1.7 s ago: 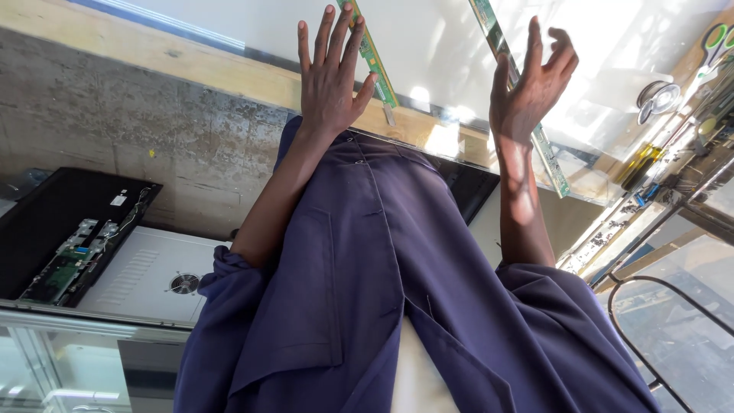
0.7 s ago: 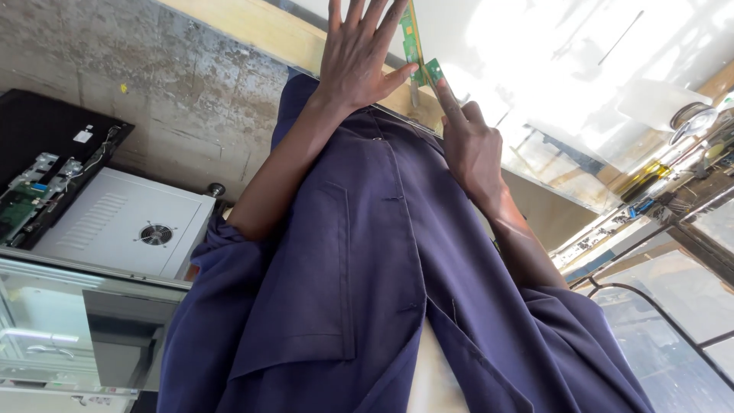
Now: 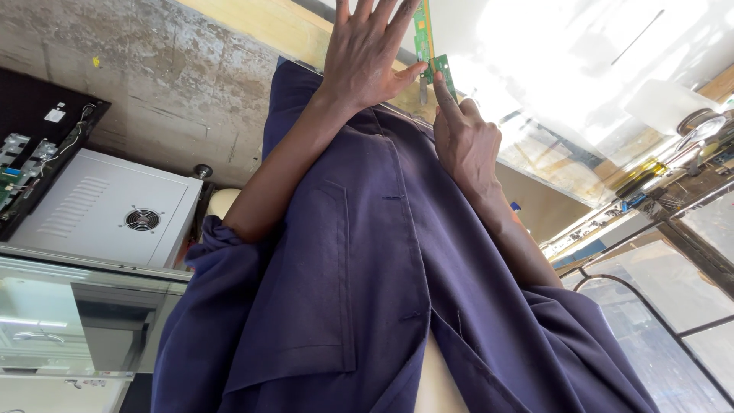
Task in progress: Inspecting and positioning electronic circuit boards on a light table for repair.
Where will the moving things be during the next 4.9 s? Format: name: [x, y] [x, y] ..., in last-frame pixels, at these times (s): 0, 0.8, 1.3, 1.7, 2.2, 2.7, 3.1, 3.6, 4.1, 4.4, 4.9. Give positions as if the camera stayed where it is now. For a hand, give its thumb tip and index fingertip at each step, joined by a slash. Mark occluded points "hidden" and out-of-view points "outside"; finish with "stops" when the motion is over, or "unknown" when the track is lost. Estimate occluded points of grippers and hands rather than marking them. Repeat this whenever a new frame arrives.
long dark green circuit board: [456, 115] [455, 102] [453, 100] [453, 85] [452, 85] [453, 98] [455, 104] stops
right hand: [447, 108]/[441, 76] [447, 100]/[441, 67] [447, 100]/[437, 65] [447, 91]/[438, 54] [443, 91]/[437, 54] [444, 98]/[437, 62] [445, 105]/[441, 71] [444, 111]/[439, 77] stops

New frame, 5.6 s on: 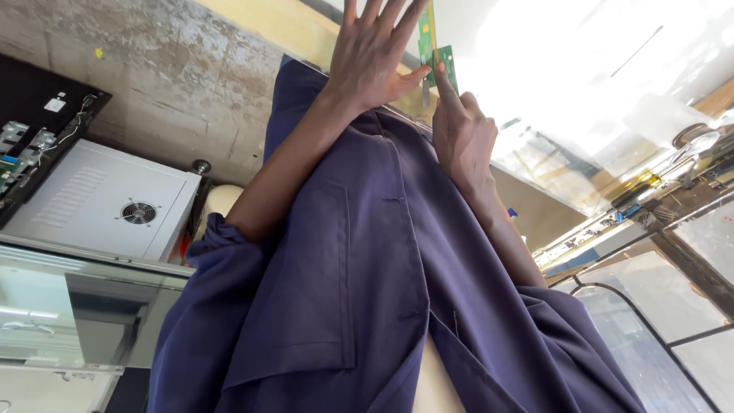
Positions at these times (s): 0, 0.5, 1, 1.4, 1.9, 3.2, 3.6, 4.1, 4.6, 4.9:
long dark green circuit board: [455, 101] [456, 102] [455, 103] [456, 90] [456, 94] [458, 115] [457, 125] [456, 115] stops
right hand: [446, 104]/[443, 70] [447, 105]/[441, 70] [445, 102]/[440, 65] [447, 94]/[441, 57] [447, 98]/[441, 60] [446, 105]/[454, 67] [455, 116]/[460, 80] [446, 111]/[442, 81] [449, 117]/[440, 86] [450, 118]/[441, 84]

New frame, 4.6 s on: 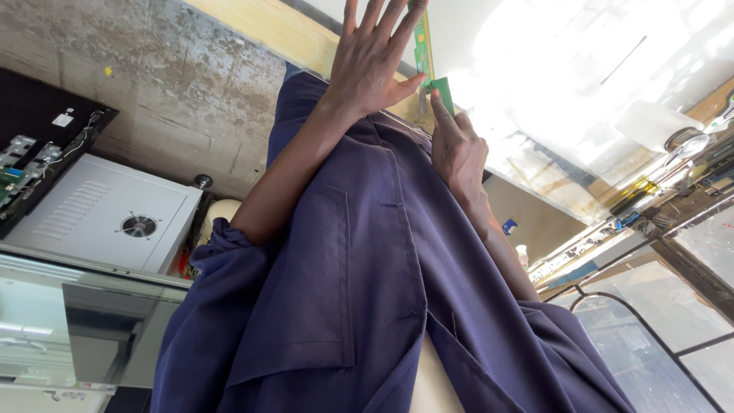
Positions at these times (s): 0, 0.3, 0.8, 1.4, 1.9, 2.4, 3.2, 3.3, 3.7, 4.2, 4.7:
long dark green circuit board: [452, 126] [452, 123] [453, 125] [451, 118] [450, 119] [452, 115] [449, 97] [449, 109] [448, 94] stops
right hand: [445, 123]/[436, 93] [446, 124]/[436, 91] [445, 126]/[436, 93] [444, 117]/[435, 84] [442, 117]/[435, 84] [443, 113]/[435, 78] [442, 101]/[433, 64] [441, 103]/[433, 68] [441, 99]/[433, 62] stops

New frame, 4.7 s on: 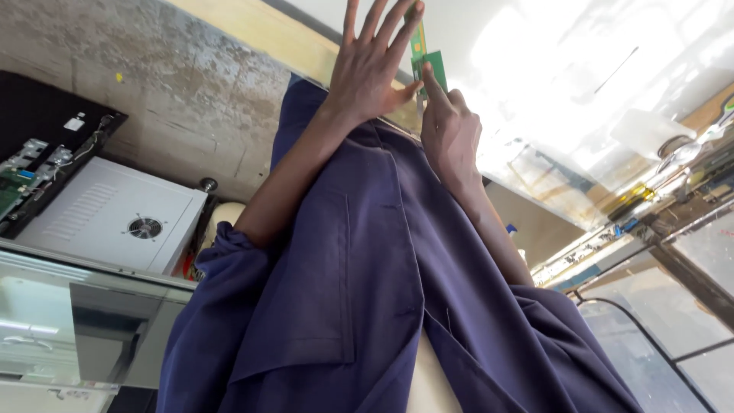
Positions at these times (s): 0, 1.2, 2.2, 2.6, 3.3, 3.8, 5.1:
long dark green circuit board: [443, 101] [448, 119] [447, 123] [447, 129] [447, 121] [446, 114] [446, 109]
right hand: [439, 106]/[430, 69] [441, 119]/[434, 86] [440, 124]/[432, 93] [440, 127]/[432, 96] [439, 122]/[433, 89] [439, 116]/[434, 85] [442, 110]/[432, 73]

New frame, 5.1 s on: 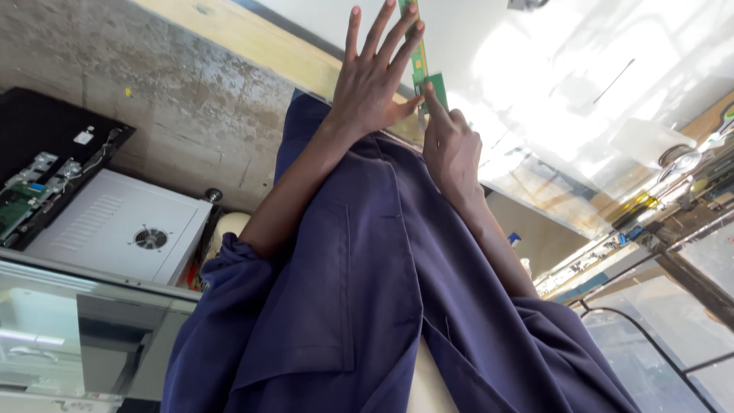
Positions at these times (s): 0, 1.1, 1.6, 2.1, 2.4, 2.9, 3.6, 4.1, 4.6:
green circuit board with orange stripe: [419, 52] [419, 49] [401, 21] [404, 14] [403, 10] [406, 9] stops
long dark green circuit board: [445, 119] [448, 126] [453, 141] [441, 124] [438, 122] [437, 122] [437, 114] [438, 103] [436, 96]
left hand: [436, 92]/[422, 22] [429, 93]/[425, 17] [421, 87]/[415, 27] [434, 82]/[418, 29] [433, 77]/[420, 28] stops
right hand: [440, 120]/[430, 84] [440, 125]/[433, 91] [443, 117]/[445, 88] [434, 123]/[431, 101] [436, 126]/[428, 100] [438, 126]/[427, 101] [435, 120]/[426, 94] [436, 111]/[427, 82] [434, 103]/[425, 76]

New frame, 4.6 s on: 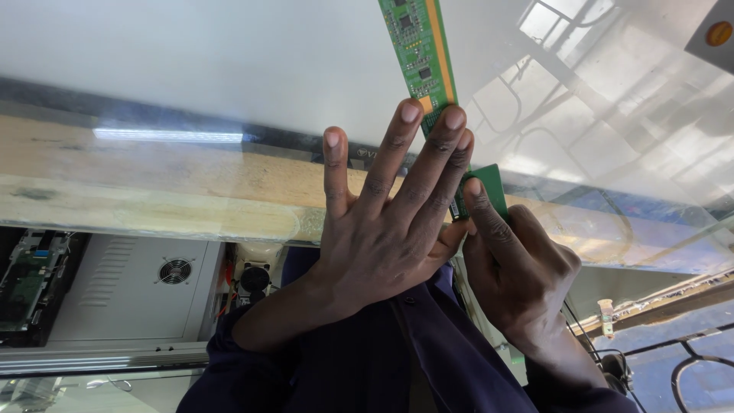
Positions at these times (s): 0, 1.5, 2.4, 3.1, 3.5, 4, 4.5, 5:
long dark green circuit board: [499, 216] [501, 238] [501, 219] [502, 214] [503, 221] [501, 219] [502, 236] [501, 242]
left hand: [493, 210]/[470, 130] [494, 212]/[467, 129] [467, 170]/[470, 129] [493, 205]/[475, 128] [489, 196]/[483, 129] [491, 206]/[479, 133] stops
right hand: [493, 215]/[477, 190] [494, 235]/[481, 213] [493, 218]/[477, 193] [499, 215]/[478, 190] [499, 220]/[483, 196] [493, 217]/[480, 195] [496, 234]/[480, 210] [496, 239]/[481, 218]

